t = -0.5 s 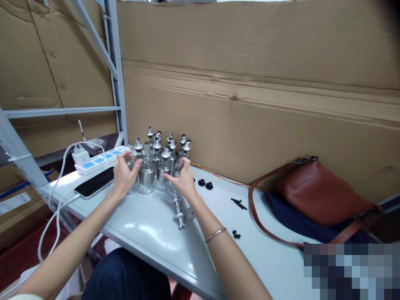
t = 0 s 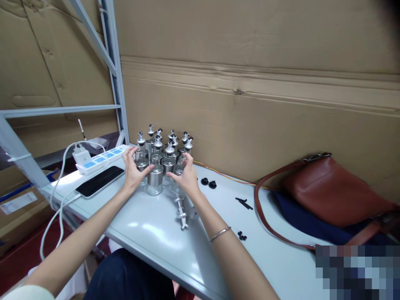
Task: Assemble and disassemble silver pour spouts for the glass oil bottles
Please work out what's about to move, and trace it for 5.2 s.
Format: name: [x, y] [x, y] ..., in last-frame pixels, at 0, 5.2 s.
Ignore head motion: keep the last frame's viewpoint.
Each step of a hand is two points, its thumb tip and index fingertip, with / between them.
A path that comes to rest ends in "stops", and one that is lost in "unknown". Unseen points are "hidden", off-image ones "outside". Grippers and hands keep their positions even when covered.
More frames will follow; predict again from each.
silver pour spout: [183, 221] [221, 236]
glass oil bottle with steel sleeve: [179, 178] [171, 177]
glass oil bottle with steel sleeve: [142, 170] [150, 163]
glass oil bottle with steel sleeve: [155, 178] [160, 170]
left hand: [153, 165]/[138, 147] [232, 254]/[232, 244]

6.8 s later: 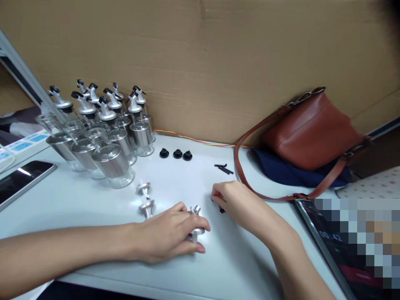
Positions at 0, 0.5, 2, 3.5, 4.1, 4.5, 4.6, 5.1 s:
silver pour spout: [196, 224] [197, 224] [192, 225] [198, 219] [222, 192] [210, 202] [212, 201] [218, 190]
small black spout tip: [214, 205] [205, 202] [207, 210] [210, 204] [227, 176] [224, 189] [224, 188] [229, 178]
black ribbed stopper: [164, 153] [164, 153] [164, 153] [164, 153] [164, 153] [166, 153] [166, 155] [202, 194]
left hand: [207, 251]/[206, 234] [204, 247]/[203, 238] [191, 230]/[186, 227] [200, 224]/[212, 228] [181, 175]/[180, 172] [166, 153]/[164, 151] [166, 152]/[163, 152] [195, 201]/[201, 197]
right hand: [221, 196]/[222, 207] [201, 206]/[201, 206] [209, 212]/[202, 209] [211, 201]/[197, 210] [228, 176]/[218, 187] [222, 187]/[209, 191] [220, 187]/[210, 190] [227, 176]/[220, 183]

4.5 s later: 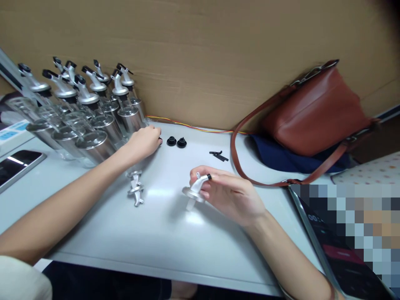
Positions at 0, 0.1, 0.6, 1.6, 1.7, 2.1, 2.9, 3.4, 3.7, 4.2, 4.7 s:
silver pour spout: [195, 190] [197, 189] [207, 177] [195, 175] [194, 176] [193, 177] [191, 182] [189, 185] [186, 184] [183, 181] [184, 181]
small black spout tip: [209, 177] [209, 175] [218, 165] [211, 175] [210, 176] [207, 176] hidden hidden hidden hidden hidden
black ribbed stopper: [159, 141] [159, 142] [192, 181] [182, 182] [181, 182] [179, 181] [182, 185] [179, 187] [178, 186] [182, 185] [183, 184]
left hand: [159, 141]/[157, 138] [158, 140]/[156, 140] [184, 189]/[189, 184] [176, 188]/[171, 178] [176, 189]/[171, 178] [178, 189]/[171, 179] [180, 193]/[181, 184] [179, 196]/[179, 190] [180, 194]/[180, 187] [175, 185]/[174, 176] [180, 188]/[179, 180]
right hand: [208, 175]/[195, 179] [207, 175]/[196, 178] [217, 163]/[208, 170] [212, 176]/[204, 172] [212, 176]/[203, 172] [207, 176]/[199, 171] [193, 177]/[199, 179] [188, 182]/[201, 185] [188, 179]/[192, 183] [180, 187]/[179, 183] [182, 190]/[180, 180]

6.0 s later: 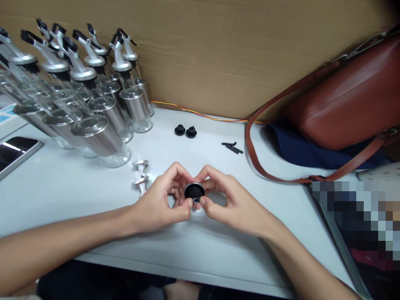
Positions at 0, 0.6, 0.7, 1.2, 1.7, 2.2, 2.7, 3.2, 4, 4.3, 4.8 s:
silver pour spout: [194, 186] [194, 174] [195, 173] [196, 178] [198, 180] [199, 185] [198, 184] [197, 180] stops
small black spout tip: hidden [188, 160] [190, 159] [189, 163] [197, 164] [198, 169] [196, 168] hidden hidden hidden hidden
black ribbed stopper: [195, 194] [194, 184] [195, 184] [195, 189] [195, 190] [195, 195] [196, 195] [196, 190] stops
black spout lever: [234, 149] [234, 149] [234, 149] [234, 149] [227, 157] [216, 163] [204, 165] [204, 164] [203, 163] [202, 163] [202, 166]
left hand: [193, 204]/[190, 186] [198, 189]/[194, 172] [198, 190]/[196, 175] [198, 196]/[199, 180] [195, 197]/[193, 164] [195, 200]/[194, 154] [197, 200]/[198, 154] [198, 198]/[199, 157] [198, 198]/[200, 158] [198, 198]/[199, 158] [199, 199]/[198, 160]
right hand: [200, 204]/[197, 192] [200, 187]/[204, 182] [200, 187]/[206, 184] [211, 173]/[213, 165] [234, 162]/[231, 157] [224, 168]/[223, 172] [210, 170]/[213, 179] [211, 172]/[211, 178] [200, 188]/[204, 173] [201, 187]/[205, 177] [201, 184]/[214, 186]

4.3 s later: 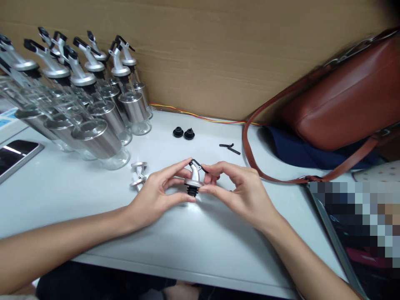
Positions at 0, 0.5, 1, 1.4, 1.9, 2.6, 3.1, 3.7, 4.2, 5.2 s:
silver pour spout: [194, 179] [194, 180] [194, 182] [198, 174] [198, 184] [196, 176] [196, 177] [194, 184] [193, 179] [231, 153]
black ribbed stopper: [192, 190] [193, 190] [191, 193] [196, 185] [197, 196] [196, 186] [196, 186] [194, 194] [193, 189] [224, 166]
black spout lever: [198, 164] [197, 167] [196, 166] [202, 159] [199, 168] [193, 167] [197, 166] [195, 173] [194, 165] [254, 140]
glass oil bottle with steel sleeve: [99, 142] [99, 142] [99, 142] [99, 142] [99, 142] [99, 142] [99, 142] [99, 142] [99, 142] [86, 151]
left hand: [194, 199]/[195, 159] [196, 200]/[194, 161] [196, 200]/[200, 162] [190, 184]/[199, 173] [192, 191]/[199, 189] [192, 183]/[192, 178] [193, 192]/[192, 179] [189, 200]/[192, 188] [189, 193]/[194, 183] [71, 125]/[55, 105]
right hand: [197, 188]/[201, 178] [197, 185]/[210, 187] [192, 192]/[196, 175] [202, 182]/[198, 158] [197, 191]/[195, 169] [200, 187]/[191, 176] [199, 191]/[193, 177] [200, 201]/[199, 194] [198, 197]/[200, 190] [236, 161]/[236, 164]

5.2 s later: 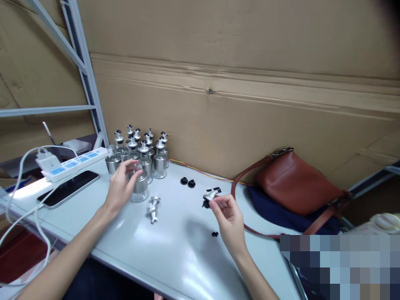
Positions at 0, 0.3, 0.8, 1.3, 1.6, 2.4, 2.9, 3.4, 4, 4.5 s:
silver pour spout: [211, 197] [223, 191] [217, 207] [209, 212] [212, 212] [210, 221] [213, 225] [214, 228] [128, 158] [136, 160]
black ribbed stopper: [207, 203] [219, 199] [212, 216] [206, 224] [208, 224] [208, 232] hidden hidden [129, 167] [136, 167]
black spout lever: [214, 190] [227, 180] [225, 196] [213, 199] [217, 200] [215, 207] [217, 213] [218, 217] [128, 149] [135, 150]
glass oil bottle with steel sleeve: [138, 183] [159, 204] [198, 242] [195, 242] [197, 243] [196, 246] [197, 248] [201, 251] [134, 187] [140, 184]
left hand: [141, 171]/[137, 161] [165, 188]/[166, 176] [206, 238]/[197, 202] [204, 236]/[202, 206] [202, 237]/[209, 211] [199, 235]/[205, 221] [201, 235]/[208, 230] [202, 242]/[212, 230] [135, 170]/[120, 164] [140, 170]/[133, 162]
right hand: [211, 200]/[214, 204] [226, 202]/[223, 191] [223, 224]/[217, 212] [207, 230]/[208, 213] [205, 232]/[210, 216] [202, 234]/[209, 224] [206, 231]/[207, 230] [208, 236]/[209, 230] [217, 228]/[224, 216] [216, 230]/[208, 223]

